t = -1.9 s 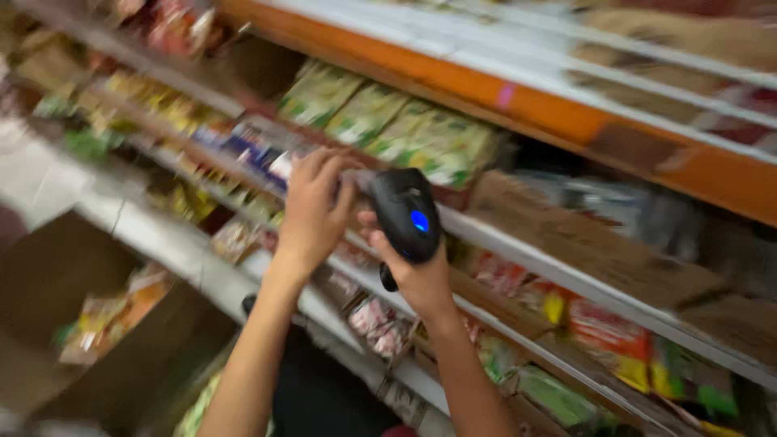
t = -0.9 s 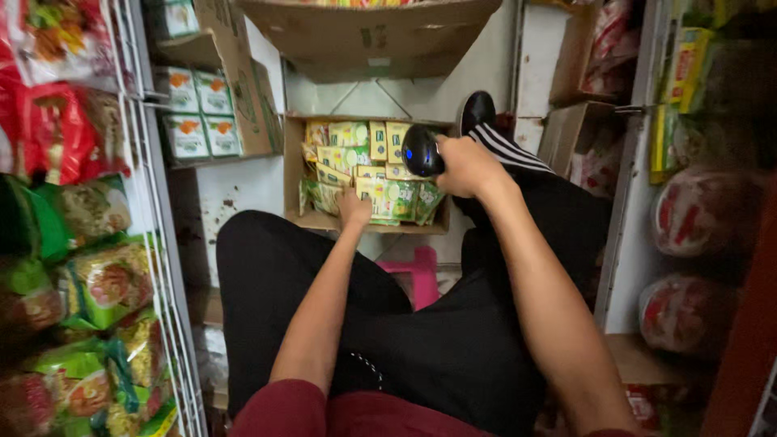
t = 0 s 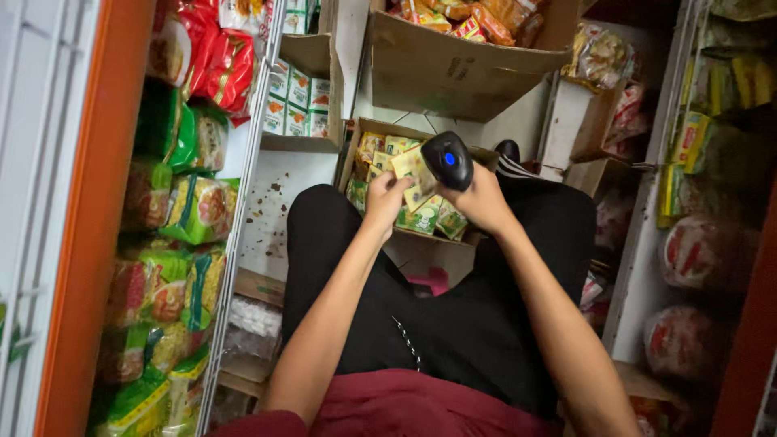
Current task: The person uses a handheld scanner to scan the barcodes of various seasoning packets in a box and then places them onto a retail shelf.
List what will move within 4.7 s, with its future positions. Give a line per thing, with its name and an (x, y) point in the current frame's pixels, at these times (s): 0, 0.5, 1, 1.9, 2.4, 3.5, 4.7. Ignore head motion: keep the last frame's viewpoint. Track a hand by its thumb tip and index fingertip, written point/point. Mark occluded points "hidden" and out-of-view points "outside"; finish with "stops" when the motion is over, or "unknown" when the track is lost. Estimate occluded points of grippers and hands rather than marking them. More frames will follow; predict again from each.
black handheld barcode scanner: (448, 161) (441, 186) (477, 151) (476, 150) (456, 155) (439, 180) outside
yellow-green seasoning packet: (414, 176) (416, 206) (418, 188) (419, 188) (400, 157) (369, 141) outside
left hand: (411, 178)/(413, 178) (408, 189)/(417, 188) (407, 180)/(407, 167) (402, 183)/(405, 170) (382, 163)/(377, 153) (365, 158)/(365, 146) outside
right hand: (436, 190)/(445, 169) (444, 208)/(448, 182) (452, 178)/(458, 168) (450, 175)/(455, 163) (433, 181)/(437, 166) (438, 204)/(444, 182) outside

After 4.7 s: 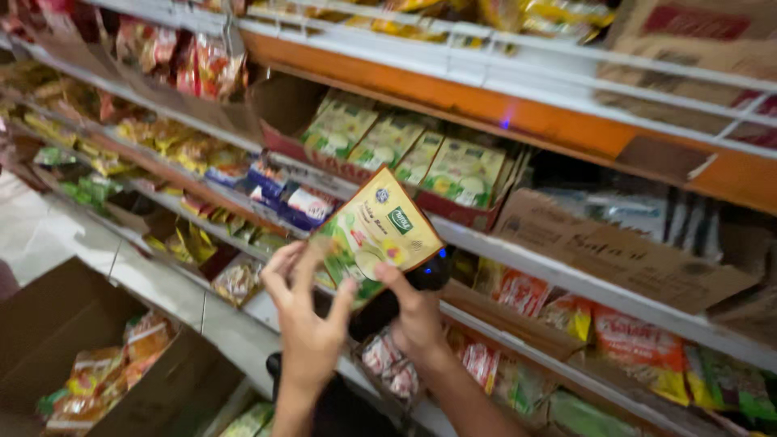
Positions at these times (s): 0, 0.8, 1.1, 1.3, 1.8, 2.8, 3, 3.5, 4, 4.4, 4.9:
black handheld barcode scanner: (425, 269) (480, 220) (378, 259) (263, 322) (232, 355) (195, 399) (211, 390) (214, 395) stops
yellow-green seasoning packet: (374, 237) (398, 119) hidden hidden hidden hidden hidden hidden hidden hidden hidden
yellow-green seasoning packet: hidden hidden hidden hidden hidden (175, 436) outside outside outside outside outside
left hand: (356, 286)/(321, 239) (426, 140)/(422, 129) (309, 220)/(314, 213) (213, 327)/(220, 319) (223, 403)/(217, 400) outside outside outside outside outside outside
right hand: (376, 267)/(380, 237) (446, 234)/(454, 224) (356, 284)/(357, 276) (263, 352)/(260, 340) (249, 365)/(244, 354) (207, 424)/(197, 404) (215, 434)/(198, 412) (216, 435)/(208, 419) (216, 432)/(217, 420) (219, 426)/(219, 417) (221, 432)/(217, 422)

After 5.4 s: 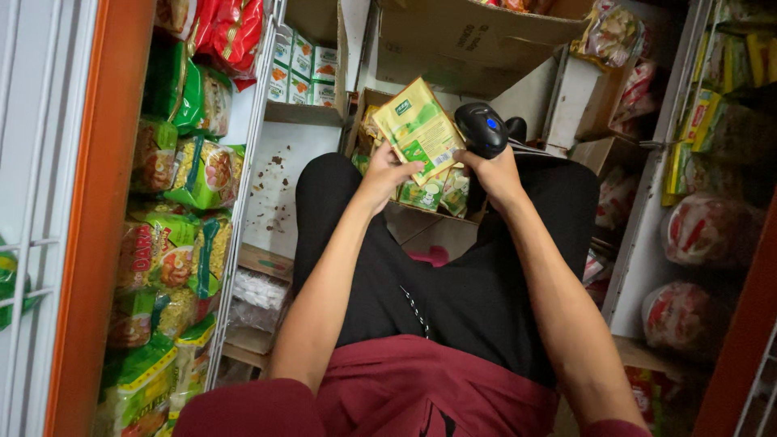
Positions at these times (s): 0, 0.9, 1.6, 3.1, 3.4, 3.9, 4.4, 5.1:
black handheld barcode scanner: (481, 130) (475, 147) outside (538, 147) (533, 129) (531, 124) (512, 134) (524, 136)
yellow-green seasoning packet: (419, 131) (424, 123) outside hidden hidden hidden hidden hidden
yellow-green seasoning packet: hidden hidden hidden hidden hidden (501, 156) (476, 174) (476, 185)
left hand: (420, 165)/(412, 141) (422, 167)/(413, 149) outside (455, 168)/(459, 162) (467, 159)/(476, 146) (493, 147)/(494, 142) (465, 166)/(457, 153) (463, 172)/(457, 150)
right hand: (456, 156)/(462, 147) (447, 168)/(449, 156) outside (527, 175)/(533, 159) (522, 158)/(532, 142) (518, 157)/(527, 136) (498, 166)/(500, 155) (497, 163)/(504, 152)

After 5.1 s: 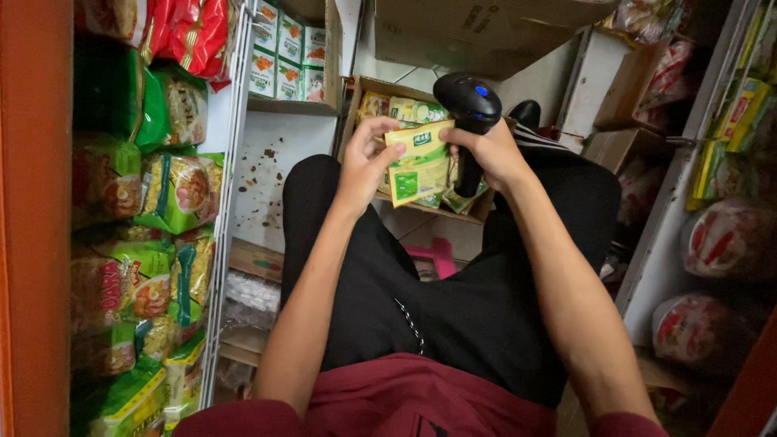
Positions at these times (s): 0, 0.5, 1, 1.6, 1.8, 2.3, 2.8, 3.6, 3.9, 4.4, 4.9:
black handheld barcode scanner: (469, 106) (424, 119) (441, 108) (485, 121) (453, 180) (457, 205) (463, 210) outside outside outside outside
yellow-green seasoning packet: (420, 163) (408, 168) (412, 159) (400, 134) (402, 121) (411, 112) (407, 107) outside outside outside outside
left hand: (404, 148)/(397, 125) (408, 153)/(389, 125) (413, 162)/(399, 147) (403, 153)/(398, 133) (401, 140)/(399, 119) (419, 147)/(404, 107) (421, 154)/(399, 107) (648, 170)/outside outside outside outside
right hand: (441, 137)/(448, 125) (411, 153)/(422, 130) (426, 141)/(432, 131) (458, 148)/(463, 146) (439, 208)/(449, 205) (443, 232)/(449, 232) (451, 241)/(461, 233) (701, 149)/(731, 134) outside outside outside

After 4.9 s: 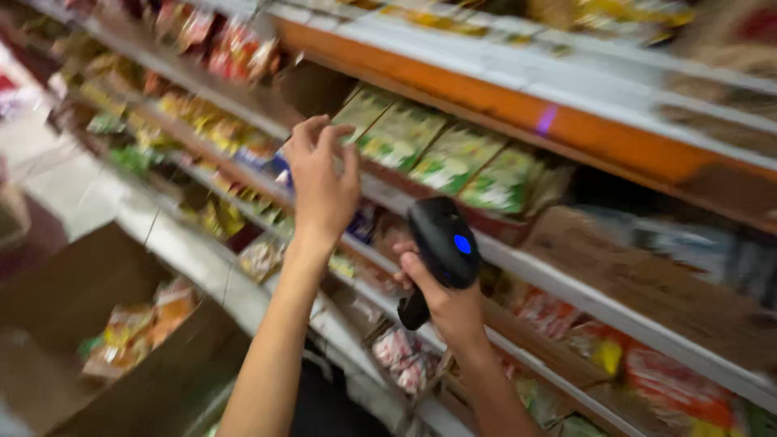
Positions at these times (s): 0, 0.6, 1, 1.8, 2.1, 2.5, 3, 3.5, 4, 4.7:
black handheld barcode scanner: (441, 246) (214, 380) (235, 368) (216, 384) (194, 410) (194, 403) (219, 403) outside (201, 421) (348, 301)
yellow-green seasoning packet: hidden hidden hidden (227, 407) outside outside outside outside outside (291, 310)
left hand: (349, 151)/(346, 132) outside/(178, 432) (262, 400)/(259, 390) (231, 415)/(227, 407) outside outside outside outside outside (278, 357)/(252, 327)
right hand: (406, 256)/(409, 237) (231, 395)/(226, 382) (255, 379)/(254, 368) (232, 400)/(227, 389) (213, 431)/(210, 416) outside/(192, 431) (226, 429)/(229, 418) outside outside (315, 314)/(314, 289)

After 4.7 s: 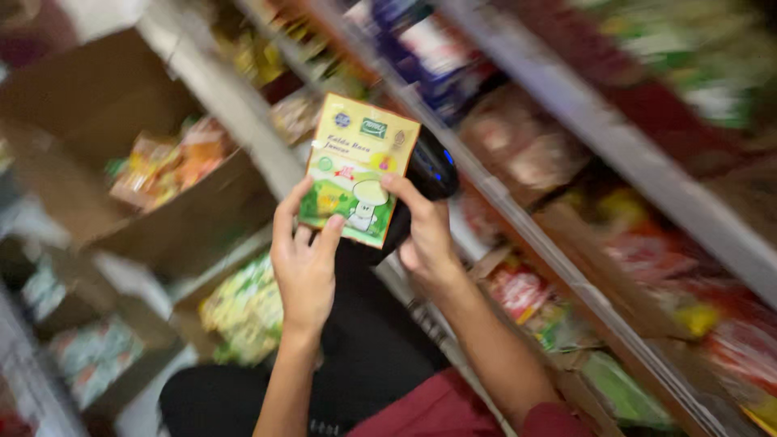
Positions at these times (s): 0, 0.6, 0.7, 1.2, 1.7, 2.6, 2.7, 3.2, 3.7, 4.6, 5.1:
black handheld barcode scanner: (427, 172) (687, 99) (673, 107) (354, 189) (286, 240) (301, 251) (301, 251) (247, 238) (276, 239) (307, 204) (289, 247)
yellow-green seasoning packet: (358, 170) outside outside hidden hidden hidden hidden hidden hidden hidden hidden
yellow-green seasoning packet: hidden hidden hidden hidden hidden hidden (304, 269) (234, 253) (238, 277) (274, 286) (260, 309)
left hand: (340, 222)/(310, 182) outside outside (291, 218)/(294, 212) (282, 270)/(277, 262) (300, 276)/(285, 263) (306, 270)/(296, 267) (237, 259)/(239, 258) (238, 296)/(227, 278) (266, 297)/(263, 274) (273, 332)/(254, 310)
right hand: (387, 179)/(386, 151) (632, 113)/(648, 92) (615, 122)/(629, 103) (343, 224)/(344, 218) (301, 258)/(300, 244) (312, 267)/(313, 253) (312, 269)/(312, 251) (255, 267)/(248, 239) (259, 279)/(250, 251) (290, 249)/(290, 215) (277, 287)/(277, 266)

